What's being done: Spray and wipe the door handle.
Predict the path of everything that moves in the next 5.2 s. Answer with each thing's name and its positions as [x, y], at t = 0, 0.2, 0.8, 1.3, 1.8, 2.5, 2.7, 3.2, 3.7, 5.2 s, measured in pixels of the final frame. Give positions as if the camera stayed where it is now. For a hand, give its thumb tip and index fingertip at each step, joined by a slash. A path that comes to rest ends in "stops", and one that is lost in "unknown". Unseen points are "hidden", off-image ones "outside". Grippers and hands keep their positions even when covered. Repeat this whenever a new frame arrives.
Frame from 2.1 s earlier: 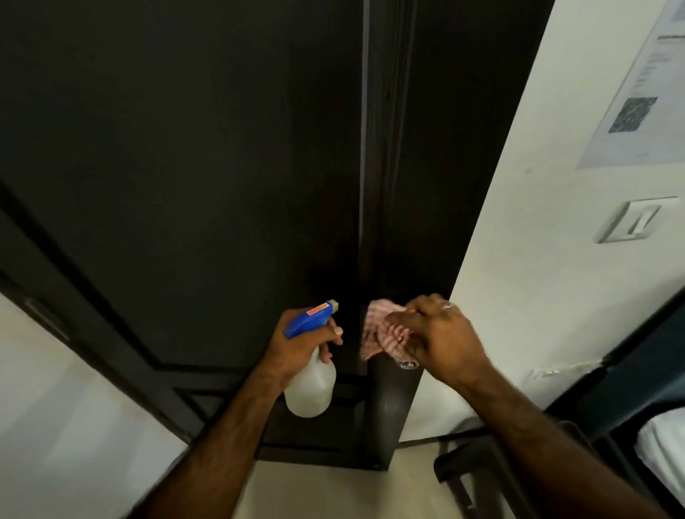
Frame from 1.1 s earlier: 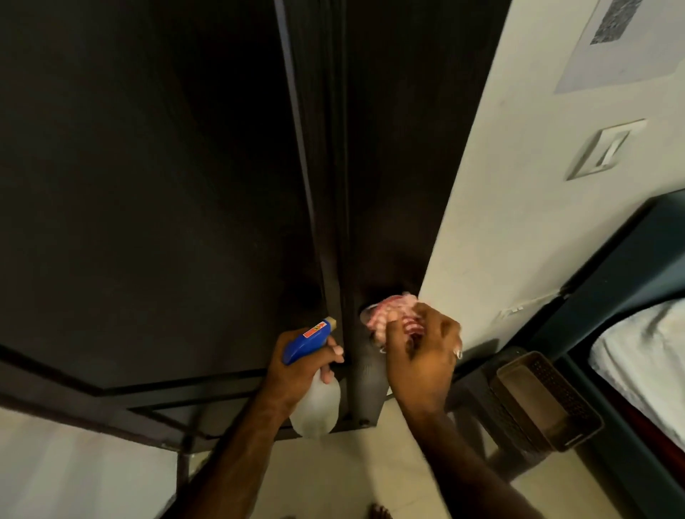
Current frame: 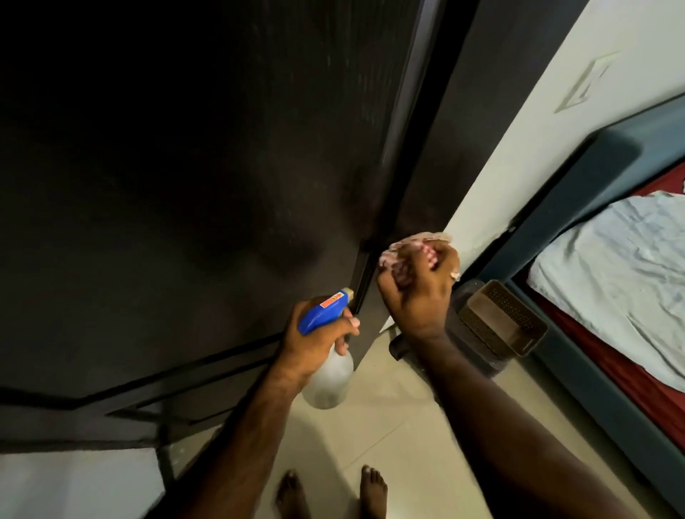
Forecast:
white spray bottle with blue trigger head: [326, 354] [326, 343] [365, 332] [357, 354] [362, 356] [399, 358] [395, 354] [372, 360] [371, 361] [328, 348]
red and white checked cloth: [410, 255] [419, 258] [403, 269] [417, 311] [439, 305] [441, 313] [433, 319] [434, 318] [417, 305] [408, 256]
dark wooden door with silver knob: [230, 209] [222, 212] [247, 203] [263, 223] [282, 226] [302, 245] [286, 239] [282, 236] [270, 240] [198, 193]
left hand: [348, 319]/[345, 330] [350, 308]/[346, 317] [379, 294]/[378, 296] [368, 323]/[370, 331] [379, 326]/[377, 330] [409, 331]/[410, 326] [405, 327]/[406, 315] [382, 332]/[380, 320] [379, 332]/[381, 336] [334, 313]/[333, 323]
right hand: [384, 270]/[404, 251] [423, 253]/[432, 247] [391, 310]/[382, 289] [444, 289]/[412, 284] [437, 302]/[443, 284] [444, 318]/[450, 300] [433, 326]/[435, 306] [437, 319]/[446, 304] [431, 294]/[434, 288] [420, 237]/[413, 242]

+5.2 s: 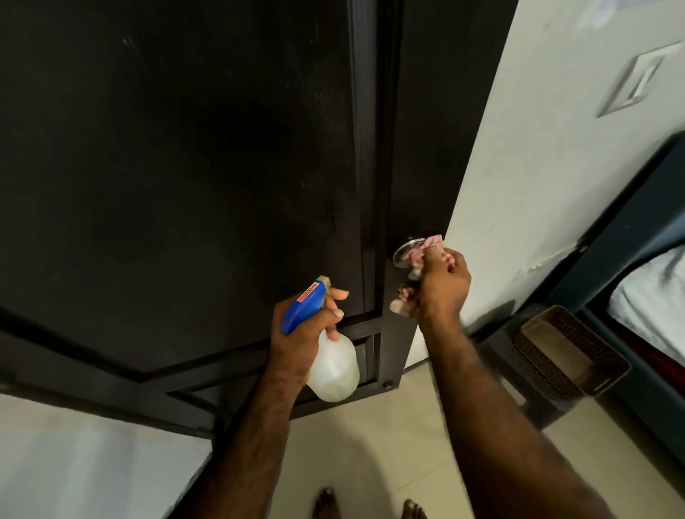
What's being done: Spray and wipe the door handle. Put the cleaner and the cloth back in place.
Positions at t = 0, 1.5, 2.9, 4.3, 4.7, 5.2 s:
white spray bottle with blue trigger head: [326, 345] [327, 317] [303, 370] [337, 276] [336, 285] [397, 337]
red and white checked cloth: [423, 268] [410, 280] [414, 339] [395, 279] [396, 275] [471, 318]
dark wooden door with silver knob: [236, 209] [226, 189] [208, 183] [199, 189] [200, 197] [396, 334]
left hand: [335, 314]/[333, 322] [341, 283]/[338, 286] [314, 327]/[308, 335] [336, 245]/[345, 240] [337, 254]/[344, 251] [403, 300]/[409, 304]
right hand: [434, 249]/[430, 254] [422, 246]/[397, 252] [450, 277]/[399, 298] [405, 248]/[381, 255] [411, 228]/[382, 247] [479, 263]/[442, 284]

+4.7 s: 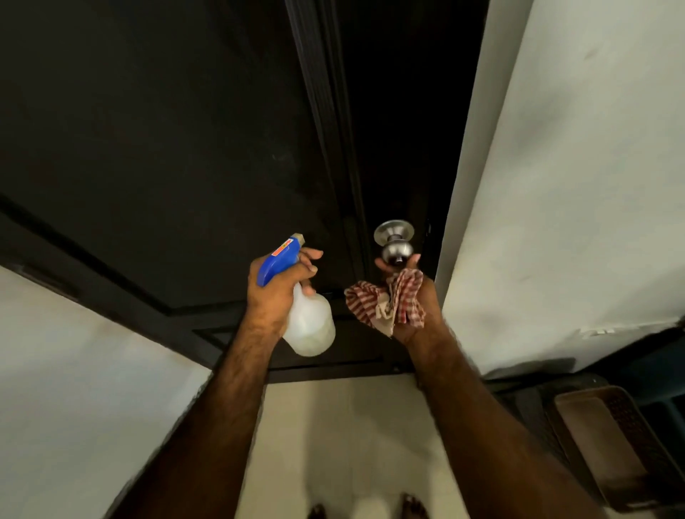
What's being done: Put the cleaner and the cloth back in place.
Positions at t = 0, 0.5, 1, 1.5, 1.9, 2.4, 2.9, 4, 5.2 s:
white spray bottle with blue trigger head: [302, 301] [335, 375] [487, 472] [649, 451] [623, 417] [605, 415] [589, 424] stops
red and white checked cloth: [386, 303] [438, 380] outside outside [682, 444] [673, 434] [684, 457] [683, 468] outside
dark wooden door with silver knob: [244, 177] outside stops
left hand: [308, 271]/[311, 272] [347, 341]/[347, 348] [518, 448]/[518, 444] [681, 427]/[673, 415] [657, 399]/[632, 388] [641, 413]/[612, 383] [606, 444]/[565, 387] [640, 437]/[623, 438] outside
right hand: [414, 258]/[385, 268] [463, 323]/[421, 331] [670, 458]/[596, 448] outside outside/[667, 414] outside/[657, 404] outside/[668, 428] outside outside

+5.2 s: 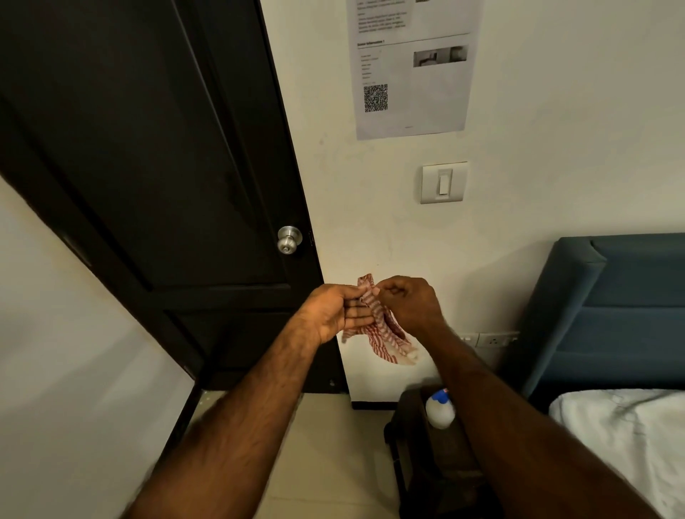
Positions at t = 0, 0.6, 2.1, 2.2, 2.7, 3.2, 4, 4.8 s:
red and white checked cloth: [380, 324] [366, 303] [387, 298] [385, 300] [376, 303] [372, 287] [372, 283] [364, 316]
left hand: [366, 293]/[373, 297] [318, 288]/[320, 280] [346, 308]/[349, 307] [346, 303]/[345, 302] [331, 292]/[334, 292] [323, 282]/[323, 285] [366, 270]/[372, 264] [351, 291]/[357, 284]
right hand: [376, 290]/[376, 290] [400, 274]/[403, 265] [418, 260]/[407, 261] [425, 261]/[415, 260] [432, 269]/[427, 270] [424, 259]/[427, 261] [387, 271]/[382, 256] [384, 288]/[378, 283]

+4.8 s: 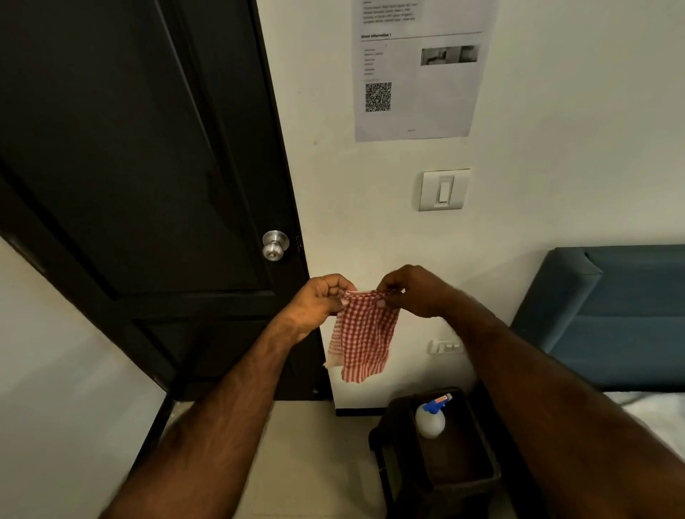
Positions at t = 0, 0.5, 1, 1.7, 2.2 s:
red and white checked cloth: [363, 333] [381, 345] [411, 414] outside [468, 494]
left hand: [348, 306]/[355, 298] [367, 322]/[365, 324] [399, 388]/[397, 385] outside [453, 465]/[449, 463]
right hand: [384, 303]/[377, 296] [395, 318]/[389, 318] [437, 384]/[434, 382] outside/[512, 517] [483, 458]/[479, 457]

